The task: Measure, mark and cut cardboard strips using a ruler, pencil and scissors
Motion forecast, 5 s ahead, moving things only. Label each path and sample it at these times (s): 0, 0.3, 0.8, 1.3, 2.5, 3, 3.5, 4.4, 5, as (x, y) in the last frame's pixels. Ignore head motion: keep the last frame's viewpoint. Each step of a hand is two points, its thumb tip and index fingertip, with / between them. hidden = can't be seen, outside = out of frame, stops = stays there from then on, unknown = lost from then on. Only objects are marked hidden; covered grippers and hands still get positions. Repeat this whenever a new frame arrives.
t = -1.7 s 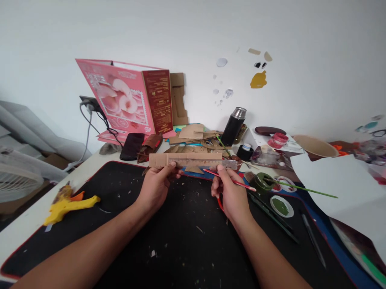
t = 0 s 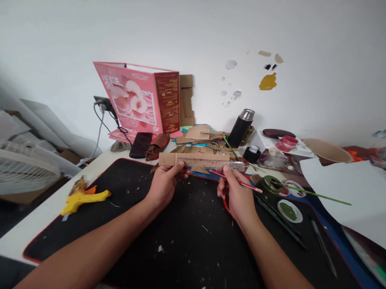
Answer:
long cardboard strip: (194, 160) (195, 160) (194, 160) (195, 162) (193, 159) (191, 159) (191, 158) (185, 162) (161, 180)
clear plastic ruler: (210, 165) (210, 165) (209, 164) (212, 166) (209, 163) (206, 163) (202, 161) (199, 167) (195, 179)
left hand: (188, 162)/(185, 165) (188, 162)/(185, 165) (188, 162)/(185, 165) (188, 163)/(186, 166) (184, 160)/(181, 166) (183, 159)/(180, 164) (182, 157)/(178, 164) (183, 161)/(184, 164) (141, 180)/(138, 176)
right hand: (224, 163)/(223, 183) (223, 164)/(220, 177) (223, 164)/(216, 173) (218, 166)/(215, 182) (226, 163)/(224, 180) (225, 163)/(224, 178) (227, 163)/(226, 177) (223, 163)/(222, 180) (225, 164)/(223, 181)

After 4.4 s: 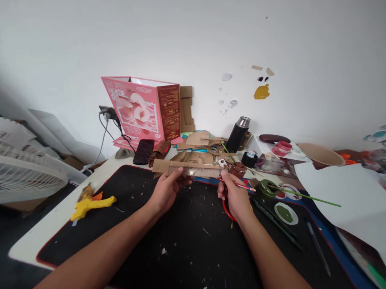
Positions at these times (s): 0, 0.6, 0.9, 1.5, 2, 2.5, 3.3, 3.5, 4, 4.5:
long cardboard strip: (186, 169) (164, 186) (176, 196) (201, 200) (204, 200) (204, 204) (193, 202) (189, 201) stops
clear plastic ruler: (199, 173) (196, 184) (199, 180) (212, 192) (206, 195) (207, 211) (188, 201) (183, 202) stops
red pencil: (237, 185) (240, 185) (241, 184) (255, 202) (257, 198) (257, 209) (217, 207) (207, 211) (208, 214) (209, 210)
left hand: (185, 167)/(185, 170) (145, 186)/(142, 182) (159, 198)/(156, 191) (176, 207)/(177, 187) (180, 205)/(187, 195) (180, 208)/(188, 203) (173, 209)/(176, 202) (172, 212)/(174, 198) (172, 226)/(176, 213) (166, 223)/(170, 209)
right hand: (221, 169)/(221, 185) (223, 170)/(222, 185) (226, 168)/(225, 182) (231, 182)/(233, 201) (240, 181)/(235, 193) (234, 189)/(229, 203) (200, 199)/(196, 199) (191, 208)/(190, 203) (194, 209)/(193, 204) (196, 207)/(195, 200)

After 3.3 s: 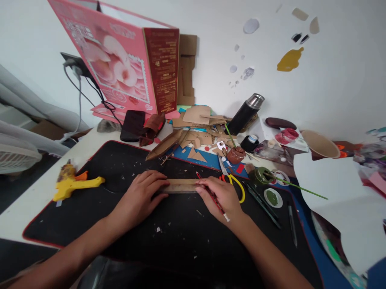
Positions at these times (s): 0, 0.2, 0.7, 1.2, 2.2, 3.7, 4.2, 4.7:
red pencil: (213, 197) (202, 197) (203, 201) (204, 197) (207, 196) (203, 194) stops
left hand: (167, 193)/(170, 185) (166, 196)/(168, 182) (166, 209)/(170, 196) (160, 207)/(164, 193) (156, 207)/(164, 192) stops
right hand: (196, 187)/(191, 186) (186, 194)/(185, 188) (189, 195)/(188, 189) (191, 193)/(190, 185) (194, 188)/(190, 186) (192, 190)/(188, 183) (192, 188)/(188, 182) (192, 187)/(188, 183)

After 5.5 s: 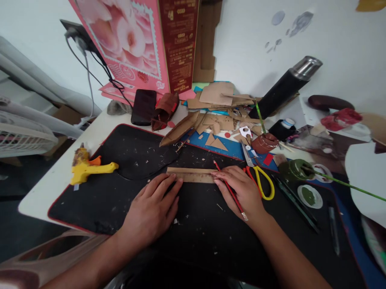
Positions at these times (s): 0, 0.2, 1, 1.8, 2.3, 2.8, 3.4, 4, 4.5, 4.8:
red pencil: (230, 190) (239, 193) (214, 171) (214, 169) (213, 169) (211, 170) (212, 171) (212, 171) (209, 172) (210, 172)
right hand: (216, 178)/(210, 177) (219, 180)/(213, 183) (194, 161)/(193, 173) (195, 158)/(194, 173) (194, 158)/(192, 173) (194, 159)/(192, 174) (193, 159)/(192, 174) (194, 159)/(192, 174) (192, 160)/(191, 175) (192, 161)/(191, 176)

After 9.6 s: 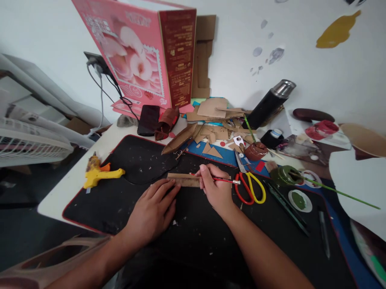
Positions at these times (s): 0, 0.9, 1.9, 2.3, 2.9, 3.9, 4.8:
long cardboard strip: (198, 181) (197, 181) (193, 180) (190, 186) (183, 188) (183, 188) (174, 190)
clear plastic ruler: (192, 183) (192, 187) (195, 186) (193, 195) (189, 199) (211, 194) (210, 196)
red pencil: (217, 178) (236, 175) (244, 170) (249, 168) (245, 169) (245, 170) (233, 170)
left hand: (173, 200)/(181, 187) (173, 195)/(178, 179) (171, 188)/(180, 179) (163, 191)/(174, 179) (179, 213)/(187, 200) (212, 222)/(217, 201) (174, 202)/(180, 191)
right hand: (201, 165)/(196, 178) (223, 159)/(214, 171) (235, 153)/(221, 165) (239, 150)/(225, 164) (232, 152)/(222, 165) (232, 153)/(221, 166) (220, 157)/(213, 168)

